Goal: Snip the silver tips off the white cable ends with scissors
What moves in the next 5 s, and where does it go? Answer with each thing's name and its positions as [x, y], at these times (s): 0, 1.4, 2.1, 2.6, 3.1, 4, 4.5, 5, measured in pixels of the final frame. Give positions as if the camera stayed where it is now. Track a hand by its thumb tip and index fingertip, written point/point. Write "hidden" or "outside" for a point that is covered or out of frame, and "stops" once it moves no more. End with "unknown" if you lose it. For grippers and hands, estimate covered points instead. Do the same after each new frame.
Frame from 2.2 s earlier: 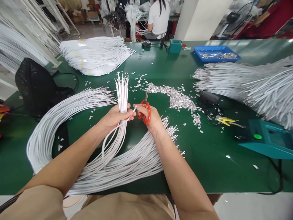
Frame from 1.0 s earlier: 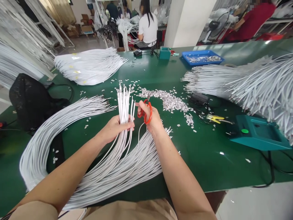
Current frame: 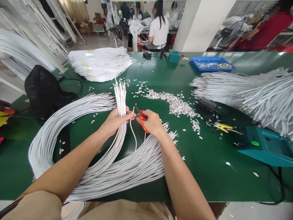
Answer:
red-handled scissors: [142, 118] [146, 117] [148, 114] [146, 115] [159, 110] [147, 114] [142, 118] [141, 119]
bunch of white cables: [122, 128] [122, 127] [124, 129] [123, 129] [129, 130] [127, 129] [123, 128] [123, 128]
single white cable: [135, 138] [135, 139] [136, 139] [137, 139] [141, 134] stops
single white cable: hidden hidden hidden hidden [136, 131] [139, 137] [137, 136] [136, 137]
left hand: [135, 114]/[129, 112] [135, 116]/[128, 113] [137, 116]/[131, 115] [137, 118]/[131, 114] [141, 119]/[140, 117] [140, 115]/[138, 115] [136, 114]/[134, 112] [136, 115]/[135, 113]
right hand: [137, 118]/[141, 120] [139, 116]/[141, 119] [138, 112]/[137, 112] [137, 113]/[137, 114] [152, 102]/[150, 105] [136, 109]/[137, 111] [138, 117]/[141, 120] [139, 118]/[143, 122]

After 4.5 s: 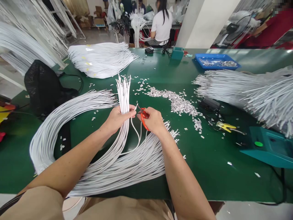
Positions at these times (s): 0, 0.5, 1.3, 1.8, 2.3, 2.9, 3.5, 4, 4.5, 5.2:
red-handled scissors: [143, 116] [143, 117] [152, 111] [151, 112] [161, 108] [157, 110] [158, 110] [146, 115] stops
bunch of white cables: [124, 126] [124, 126] [126, 127] [126, 128] [128, 126] [131, 127] [130, 128] [124, 126] stops
single white cable: [138, 134] [137, 135] [137, 136] [138, 135] [146, 128] hidden hidden hidden hidden hidden
single white cable: hidden hidden hidden hidden hidden [145, 134] [145, 133] [140, 132] stops
left hand: [137, 112]/[136, 109] [138, 113]/[136, 111] [140, 116]/[138, 113] [139, 118]/[135, 114] [138, 112]/[138, 113] [148, 115]/[145, 115] [147, 117]/[139, 114] [140, 112]/[137, 109] [139, 112]/[138, 110] [137, 113]/[136, 110]
right hand: [139, 115]/[143, 118] [140, 116]/[144, 120] [140, 108]/[141, 109] [140, 106]/[140, 110] [156, 103]/[155, 102] [146, 105]/[146, 108] [145, 105]/[145, 109] [140, 113]/[146, 117] [143, 115]/[146, 119] [143, 114]/[146, 120]

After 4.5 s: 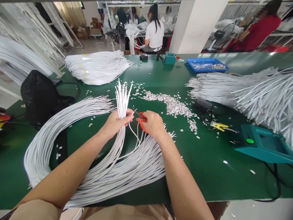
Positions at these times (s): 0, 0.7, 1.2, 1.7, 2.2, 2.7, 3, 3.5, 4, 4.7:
red-handled scissors: [141, 119] [141, 119] [149, 115] [149, 114] [147, 115] [163, 109] [168, 109] [161, 112] [159, 111] [148, 115]
bunch of white cables: [121, 130] [120, 131] [121, 131] [123, 131] [122, 131] [129, 129] [135, 126] [136, 128] [132, 127] [128, 127]
single white cable: [136, 136] [134, 135] [135, 136] [135, 138] [137, 136] [142, 132] hidden hidden hidden hidden
left hand: [135, 116]/[133, 114] [133, 117]/[132, 114] [133, 116]/[133, 114] [136, 117]/[136, 119] [136, 118]/[130, 117] [141, 116]/[141, 114] [149, 115]/[147, 114] [150, 116]/[146, 115] [148, 114]/[141, 113] [144, 114]/[138, 112]
right hand: [139, 118]/[142, 122] [139, 118]/[142, 123] [139, 112]/[139, 113] [138, 112]/[138, 112] [136, 112]/[137, 114] [157, 102]/[155, 107] [159, 101]/[158, 109] [151, 105]/[150, 110] [151, 105]/[151, 112] [144, 113]/[148, 118]

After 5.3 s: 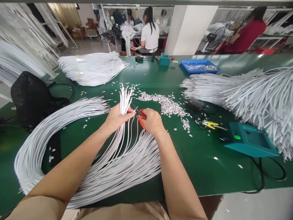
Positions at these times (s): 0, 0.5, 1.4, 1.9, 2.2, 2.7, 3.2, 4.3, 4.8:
red-handled scissors: [141, 117] [140, 117] [147, 112] [149, 111] [150, 111] [150, 111] [144, 115] [144, 115] [151, 111]
single white cable: [131, 131] [131, 130] [131, 131] [138, 128] hidden hidden hidden hidden hidden
right hand: [140, 115]/[142, 120] [139, 115]/[142, 121] [139, 105]/[138, 110] [145, 106]/[144, 107] [140, 104]/[140, 108] [141, 105]/[141, 110] [140, 114]/[144, 117] [143, 114]/[146, 119] [141, 109]/[140, 109]

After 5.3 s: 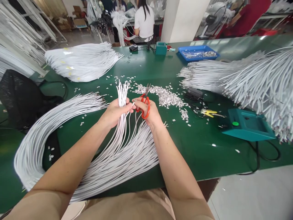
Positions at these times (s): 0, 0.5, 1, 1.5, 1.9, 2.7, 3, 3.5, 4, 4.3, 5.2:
red-handled scissors: [145, 103] [145, 104] [149, 101] [156, 100] [149, 101] [145, 103] [143, 103] [137, 106] [141, 105] [138, 108] [144, 104]
single white cable: [130, 125] [129, 124] [137, 120] hidden hidden hidden hidden hidden hidden hidden hidden
single white cable: hidden hidden hidden [134, 120] [133, 121] [129, 122] [130, 122] [128, 121] [126, 121] [125, 123] [126, 123]
left hand: [134, 104]/[129, 103] [134, 105]/[128, 103] [134, 106]/[132, 103] [138, 112]/[133, 110] [137, 108]/[130, 107] [132, 104]/[132, 95] [133, 106]/[133, 98] [130, 103]/[129, 98] [131, 104]/[127, 97] [131, 106]/[126, 100] [132, 106]/[126, 100]
right hand: [135, 99]/[134, 101] [136, 101]/[135, 102] [142, 95]/[141, 99] [144, 93]/[145, 100] [137, 98]/[139, 100] [135, 100]/[134, 100] [134, 103]/[134, 105] [138, 106]/[139, 111] [134, 104]/[140, 108] [134, 107]/[140, 112] [135, 104]/[135, 104]

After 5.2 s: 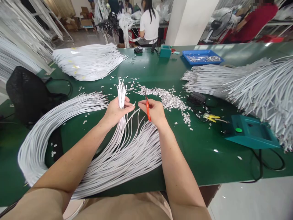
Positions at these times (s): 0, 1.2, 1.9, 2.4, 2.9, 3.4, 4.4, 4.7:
red-handled scissors: [147, 106] [147, 107] [145, 107] [144, 108] [147, 106] [138, 109] [146, 106] [151, 105]
single white cable: [128, 124] [129, 123] [128, 124] [128, 124] [130, 121] [130, 122] [130, 123] [133, 120]
left hand: [135, 107]/[129, 102] [136, 107]/[131, 103] [135, 109]/[130, 103] [133, 107]/[129, 104] [131, 102]/[129, 98] [131, 104]/[131, 94] [133, 105]/[133, 100] [134, 106]/[136, 101]
right hand: [139, 105]/[138, 106] [136, 104]/[136, 104] [135, 103]/[134, 103] [136, 104]/[136, 104] [138, 100]/[139, 104] [141, 107]/[140, 110] [137, 101]/[137, 104] [144, 97]/[144, 100]

